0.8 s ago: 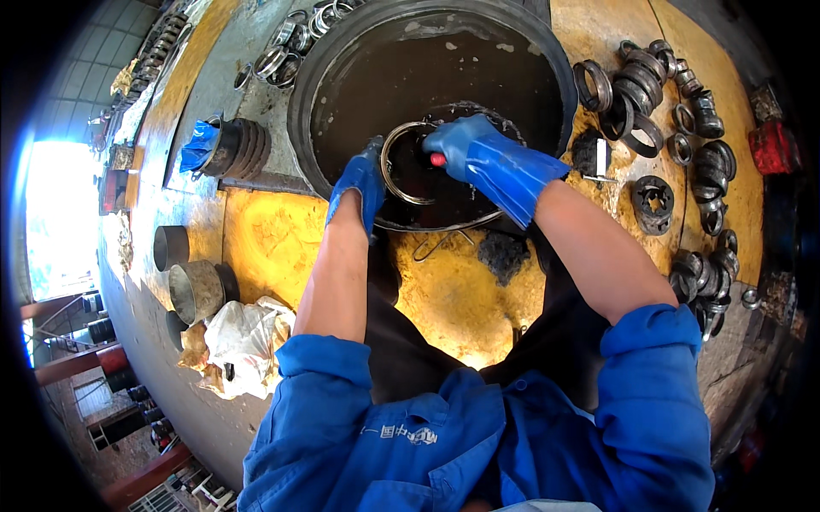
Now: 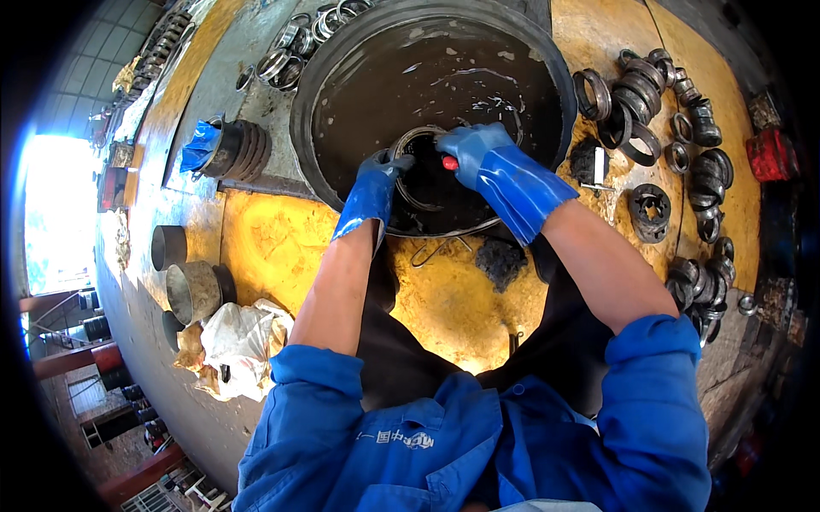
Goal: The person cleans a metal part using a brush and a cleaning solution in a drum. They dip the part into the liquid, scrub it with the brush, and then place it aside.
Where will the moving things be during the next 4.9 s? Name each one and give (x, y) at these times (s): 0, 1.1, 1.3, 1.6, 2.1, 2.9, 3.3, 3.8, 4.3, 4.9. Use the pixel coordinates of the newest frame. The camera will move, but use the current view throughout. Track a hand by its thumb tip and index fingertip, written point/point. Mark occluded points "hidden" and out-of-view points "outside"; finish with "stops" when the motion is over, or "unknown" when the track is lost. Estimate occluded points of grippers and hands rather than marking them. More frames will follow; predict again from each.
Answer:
red-handled brush: (446, 161) (465, 145) (462, 149) (463, 146) (430, 127) (453, 106) (467, 110) (418, 127) (435, 110) (426, 132)
left hand: (412, 157)/(412, 149) (438, 181)/(408, 163) (438, 172)/(426, 157) (425, 155)/(427, 148) (379, 153)/(397, 144) (374, 158)/(385, 146) (397, 161)/(407, 159) (402, 145)/(423, 144) (403, 147)/(422, 148) (411, 161)/(420, 161)
right hand: (458, 161)/(446, 150) (464, 162)/(469, 155) (462, 173)/(472, 167) (461, 161)/(467, 156) (427, 128)/(424, 125) (444, 98)/(452, 104) (462, 104)/(470, 109) (419, 127)/(412, 116) (435, 112)/(429, 104) (434, 134)/(422, 121)

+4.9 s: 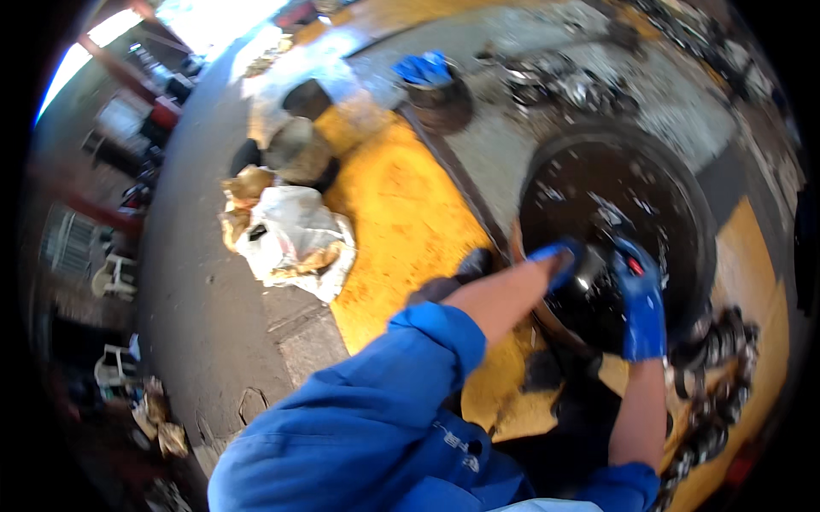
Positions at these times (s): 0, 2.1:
red-handled brush: (620, 256) (638, 281)
left hand: (589, 260)/(591, 265) (605, 260)/(607, 262)
right hand: (623, 262)/(625, 247) (636, 281)/(638, 273)

